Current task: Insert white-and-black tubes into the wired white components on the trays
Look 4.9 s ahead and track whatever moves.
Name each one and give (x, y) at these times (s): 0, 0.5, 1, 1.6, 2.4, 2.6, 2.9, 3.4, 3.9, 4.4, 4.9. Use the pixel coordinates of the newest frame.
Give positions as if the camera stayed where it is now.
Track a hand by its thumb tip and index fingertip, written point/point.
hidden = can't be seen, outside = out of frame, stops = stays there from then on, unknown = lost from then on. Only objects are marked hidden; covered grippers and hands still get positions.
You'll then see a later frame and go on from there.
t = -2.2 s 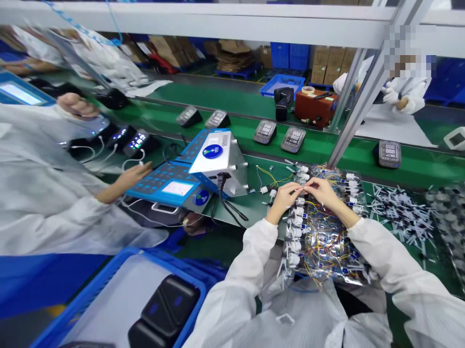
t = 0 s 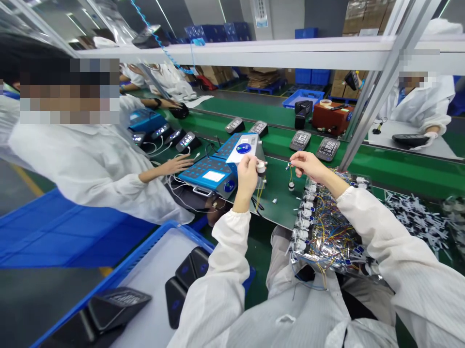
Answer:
wired white component with tube: (261, 166) (284, 171) (288, 172) (277, 157) (266, 135) (293, 158) (314, 178) (314, 176) (312, 180) stops
wired white component: (291, 185) (314, 175) (305, 183) (293, 197) (291, 181) stops
left hand: (254, 157)/(257, 163) (283, 166)/(281, 162) (294, 168)/(286, 167) (285, 158)/(278, 153) (250, 107)/(261, 119) (285, 147)/(289, 154) (308, 175)/(307, 174) (307, 173)/(307, 172) (312, 178)/(312, 180) stops
right hand: (290, 164)/(292, 161) (316, 144)/(322, 139) (312, 148)/(320, 145) (293, 163)/(298, 160) (346, 200)/(339, 176) (407, 190)/(406, 182) (418, 182)/(425, 182) (342, 169)/(346, 164) (313, 176)/(314, 176) stops

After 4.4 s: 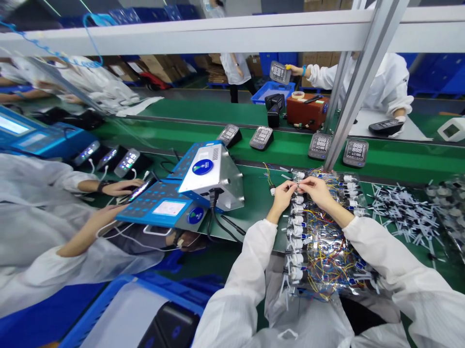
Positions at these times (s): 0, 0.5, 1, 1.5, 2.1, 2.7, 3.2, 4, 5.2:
wired white component with tube: (300, 175) (300, 175) (300, 175) (300, 175) (300, 175) (296, 163) (291, 148) (228, 132) (300, 179)
left hand: (297, 185)/(297, 188) (297, 187)/(297, 189) (297, 188)/(298, 188) (297, 188)/(299, 189) (284, 182)/(286, 180) (284, 151)/(288, 151) (270, 127)/(275, 128) (175, 103)/(193, 106) (292, 171)/(290, 171)
right hand: (299, 185)/(301, 185) (298, 187)/(301, 187) (298, 188)/(299, 189) (300, 187)/(302, 187) (301, 186)/(302, 185) (329, 173)/(324, 170) (317, 172)/(313, 169) (311, 151)/(316, 153) (405, 135)/(408, 133)

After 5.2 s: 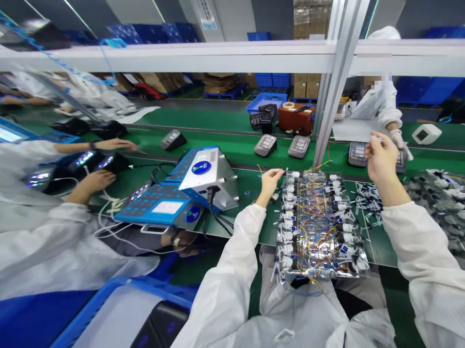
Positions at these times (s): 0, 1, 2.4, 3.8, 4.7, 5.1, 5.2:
wired white component with tube: (290, 178) (290, 180) (290, 188) (290, 186) hidden hidden hidden
wired white component with tube: hidden hidden hidden hidden (288, 179) (260, 159) (258, 148)
left hand: (283, 171)/(281, 171) (291, 178)/(291, 178) (289, 182)/(287, 183) (290, 181)/(289, 182) (275, 196)/(274, 193) (259, 149)/(259, 150) (250, 134)/(250, 139)
right hand: (370, 136)/(374, 134) (293, 177)/(293, 175) (290, 181)/(291, 180) (291, 181)/(293, 181) (294, 181)/(291, 182) (265, 191)/(263, 172) (271, 178)/(272, 175)

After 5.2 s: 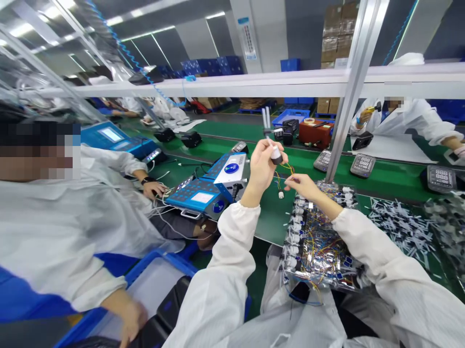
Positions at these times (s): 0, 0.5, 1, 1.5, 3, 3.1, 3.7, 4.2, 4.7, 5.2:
wired white component with tube: (276, 155) (301, 170) (306, 183) (304, 183) (305, 187) stops
left hand: (272, 144)/(271, 148) (291, 167)/(290, 168) (298, 178)/(297, 179) (298, 177)/(298, 177) (302, 178)/(303, 178) (302, 178)/(303, 178) (301, 179)/(303, 179) stops
right hand: (285, 182)/(286, 180) (376, 164)/(382, 164) (373, 164)/(379, 162) (329, 163)/(332, 160) unknown

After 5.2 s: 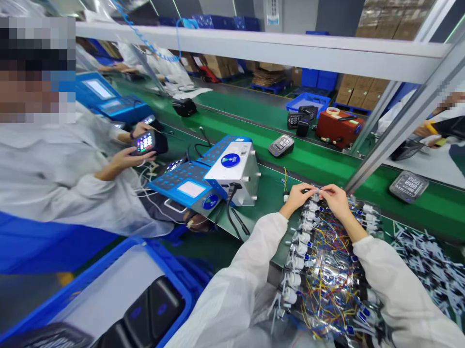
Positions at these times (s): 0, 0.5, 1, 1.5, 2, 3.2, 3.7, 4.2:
clear tray of wired white components: (331, 263) (331, 263) (331, 263) (331, 263) (338, 268) (337, 294) (331, 280) (331, 274)
left hand: (316, 191)/(316, 190) (316, 192)/(316, 193) (316, 193)/(317, 194) (294, 183)/(290, 172) outside (316, 326)/(314, 319) (307, 311)/(291, 294) (303, 309)/(284, 286)
right hand: (319, 191)/(321, 191) (318, 192)/(320, 193) (318, 194)/(320, 195) (321, 189)/(319, 185) (349, 195)/(347, 196) unknown

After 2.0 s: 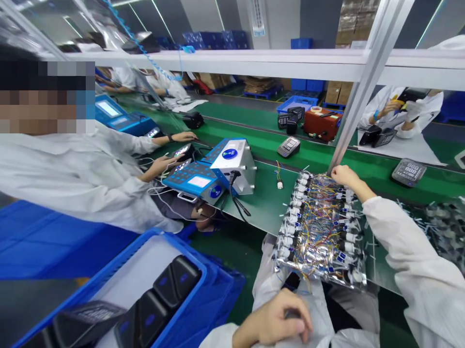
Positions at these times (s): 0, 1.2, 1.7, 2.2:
clear tray of wired white components: (321, 228) (317, 241) (314, 235) (311, 226)
left hand: (302, 314)/(310, 324) (301, 262)/(302, 263) (296, 257)/(285, 251) (291, 252)/(278, 242)

